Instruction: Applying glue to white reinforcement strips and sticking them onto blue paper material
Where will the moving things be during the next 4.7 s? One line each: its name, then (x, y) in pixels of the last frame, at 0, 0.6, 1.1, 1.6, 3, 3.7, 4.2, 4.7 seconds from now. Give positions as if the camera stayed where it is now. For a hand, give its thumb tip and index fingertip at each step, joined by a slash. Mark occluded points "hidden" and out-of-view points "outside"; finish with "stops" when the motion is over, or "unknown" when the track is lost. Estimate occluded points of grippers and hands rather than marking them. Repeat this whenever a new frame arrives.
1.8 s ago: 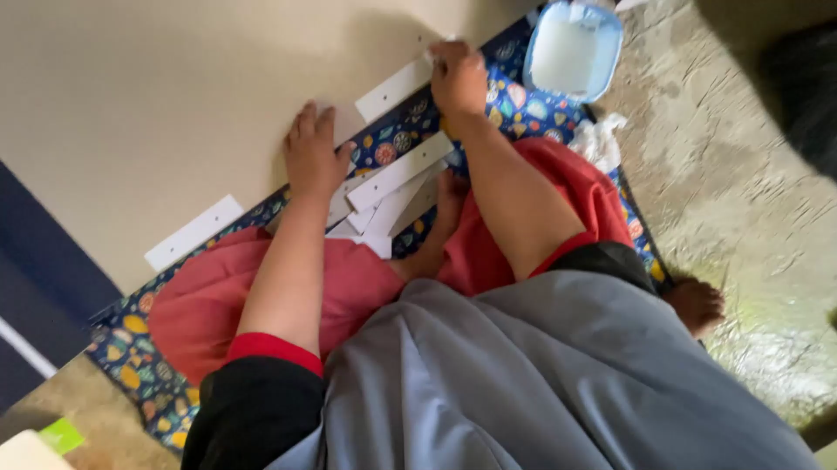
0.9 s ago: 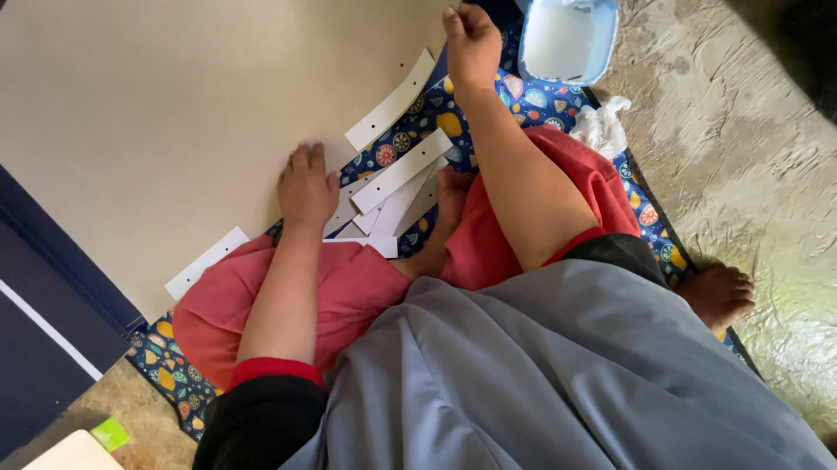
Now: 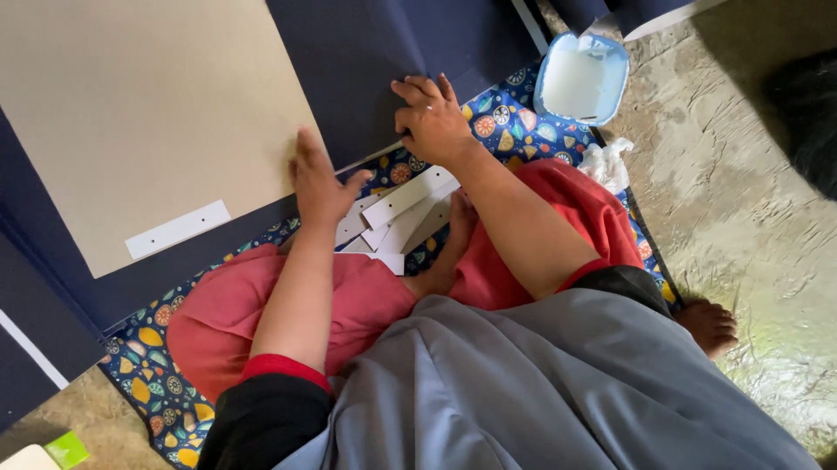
navy paper bag sheet with beige inside and glued white strips: (242, 91) (238, 85) (233, 152) (292, 201) (295, 221) (265, 250) (291, 212) (295, 204)
left hand: (369, 173)/(309, 132) (372, 176)/(339, 133) (342, 202)/(355, 174) (287, 244)/(280, 238) (265, 265)/(265, 259) (253, 303)/(262, 307) unknown
right hand: (410, 138)/(407, 133) (434, 110)/(447, 75) (385, 166)/(377, 164) (395, 202)/(372, 153) (422, 209)/(397, 175) (410, 188)/(402, 191) (396, 161)/(386, 130) (371, 186)/(357, 145)

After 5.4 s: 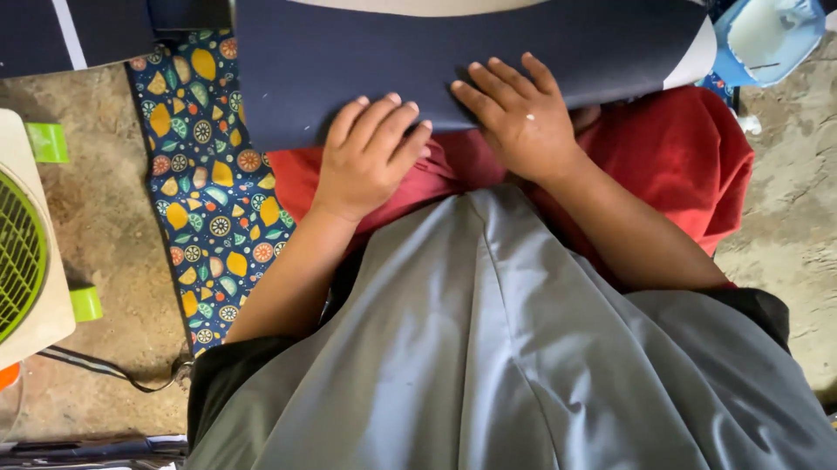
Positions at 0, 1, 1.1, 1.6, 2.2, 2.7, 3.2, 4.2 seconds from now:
navy paper bag sheet with beige inside and glued white strips: (458, 59) (411, 65) (400, 67) (403, 61) (457, 68) (449, 63) (458, 56) (464, 69)
left hand: (419, 135)/(420, 119) (260, 146)/(240, 120) (245, 149)/(223, 125) (220, 142)/(193, 130) (292, 133)/(274, 107) (313, 148)/(287, 111) (323, 141)/(294, 106) (335, 162)/(310, 137)
right hand: (479, 114)/(461, 81) (502, 47)/(513, 2) unknown

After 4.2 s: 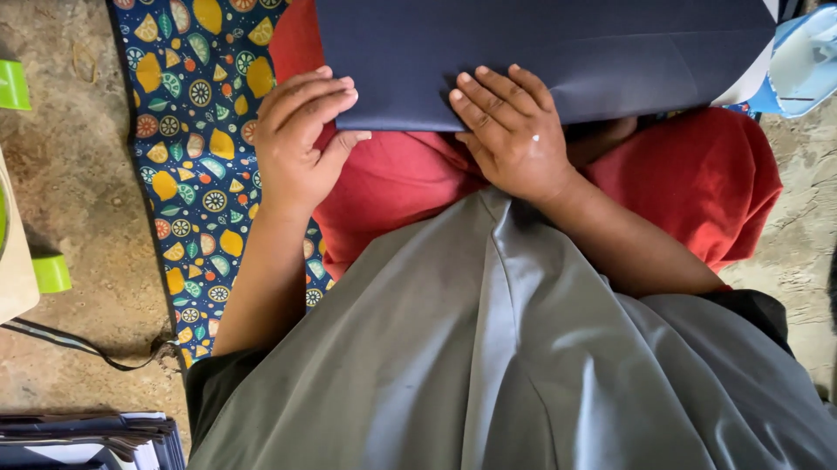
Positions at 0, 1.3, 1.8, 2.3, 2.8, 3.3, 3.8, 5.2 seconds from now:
navy paper bag sheet with beige inside and glued white strips: (530, 52) (546, 41) (555, 34) (510, 36) stops
left hand: (375, 127)/(355, 96) (420, 92)/(409, 89) (387, 79)/(384, 83) (314, 70)/(301, 90) (279, 67)/(265, 87) (277, 59)/(261, 70) (288, 62)/(272, 79) (496, 86)/(489, 79)
right hand: (461, 130)/(453, 91) (458, 104)/(456, 75) (449, 87)/(455, 65) (515, 126)/(543, 50) (524, 127)/(553, 59) (527, 111)/(541, 75) (526, 103)/(528, 86) (526, 106)/(537, 88)

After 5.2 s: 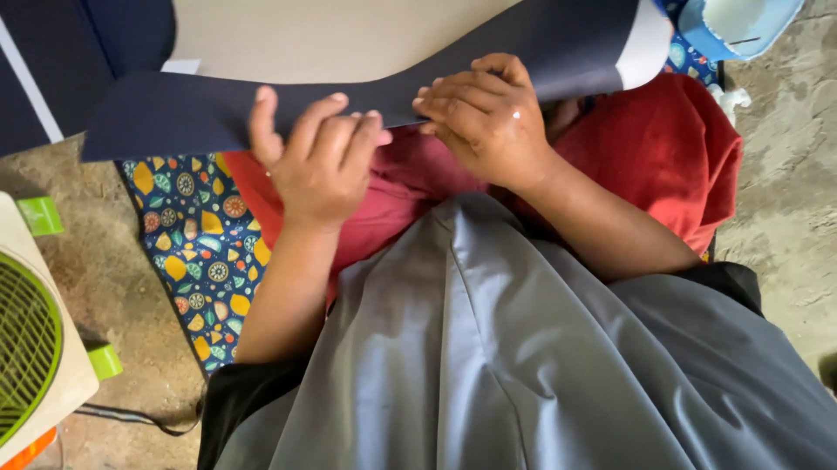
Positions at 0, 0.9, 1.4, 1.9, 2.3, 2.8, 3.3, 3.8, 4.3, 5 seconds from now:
navy paper bag sheet with beige inside and glued white strips: (379, 65) (314, 90) (307, 90) (344, 51) (357, 48) (356, 39) (367, 33) (356, 45) (358, 42) (362, 38)
left hand: (386, 112)/(374, 110) (318, 128)/(321, 132) (323, 125)/(326, 132) (361, 119)/(366, 118) (366, 120)/(366, 123) (363, 120)/(366, 121) (361, 112)/(353, 111) (382, 111)/(380, 109) (368, 112)/(365, 107) (369, 115)/(367, 111)
right hand: (423, 119)/(421, 101) (449, 147)/(457, 83) (457, 119)/(456, 107) (382, 127)/(382, 112) (444, 117)/(448, 102) (579, 74)/(593, 60) (561, 88)/(580, 80) (558, 89)/(573, 53) (578, 78)/(592, 62) (586, 73)/(590, 78)

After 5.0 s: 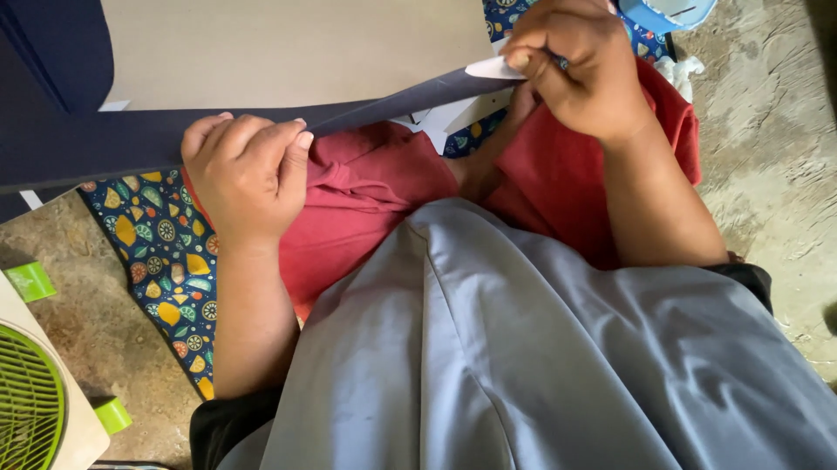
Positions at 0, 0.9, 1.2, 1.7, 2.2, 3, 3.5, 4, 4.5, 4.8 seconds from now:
navy paper bag sheet with beige inside and glued white strips: (281, 59) (283, 67) (275, 67) (272, 75) (269, 78) (277, 75) (319, 49) outside outside outside
left hand: (306, 131)/(303, 127) (311, 134)/(311, 141) (313, 136)/(314, 142) (322, 138)/(323, 146) (331, 141)/(328, 146) (352, 149)/(347, 127) (330, 162)/(325, 121) (380, 38)/outside (402, 45)/outside (400, 41)/outside
right hand: (510, 55)/(513, 59) (452, 67)/(470, 70) (421, 79)/(436, 75) (398, 99)/(422, 102) (359, 138)/(363, 118) (373, 127)/(371, 124) (405, 102)/(393, 103) (454, 8)/(445, 9) (407, 67)/(410, 3) (410, 50)/outside

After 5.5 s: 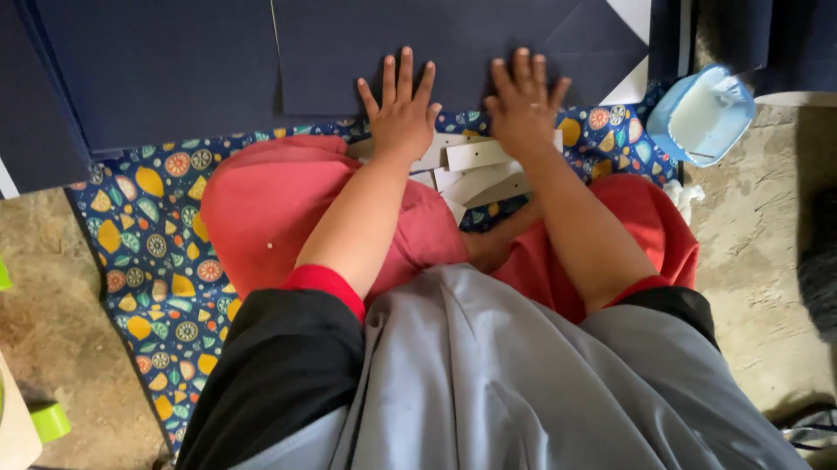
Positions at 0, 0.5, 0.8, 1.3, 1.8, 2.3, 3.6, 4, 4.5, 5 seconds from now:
navy paper bag sheet with beige inside and glued white strips: (458, 39) (454, 42) (453, 44) (455, 40) (460, 23) (463, 26) (424, 59) (429, 12) outside outside
left hand: (436, 104)/(428, 65) (393, 83)/(355, 48) (420, 94)/(358, 48) (416, 92)/(353, 48) (334, 57)/(284, 65) (337, 66)/(289, 64) (316, 83)/(316, 61) (434, 93)/(413, 80) (367, 76)/(358, 63) (296, 60)/(288, 44)
right hand: (493, 98)/(500, 62) (490, 95)/(500, 59) (474, 93)/(500, 55) (522, 92)/(555, 57) (608, 99)/(640, 75) (618, 119)/(631, 90) (576, 166)/(559, 165) (639, 79)/(628, 47) (401, 90)/(399, 78) (316, 34)/outside

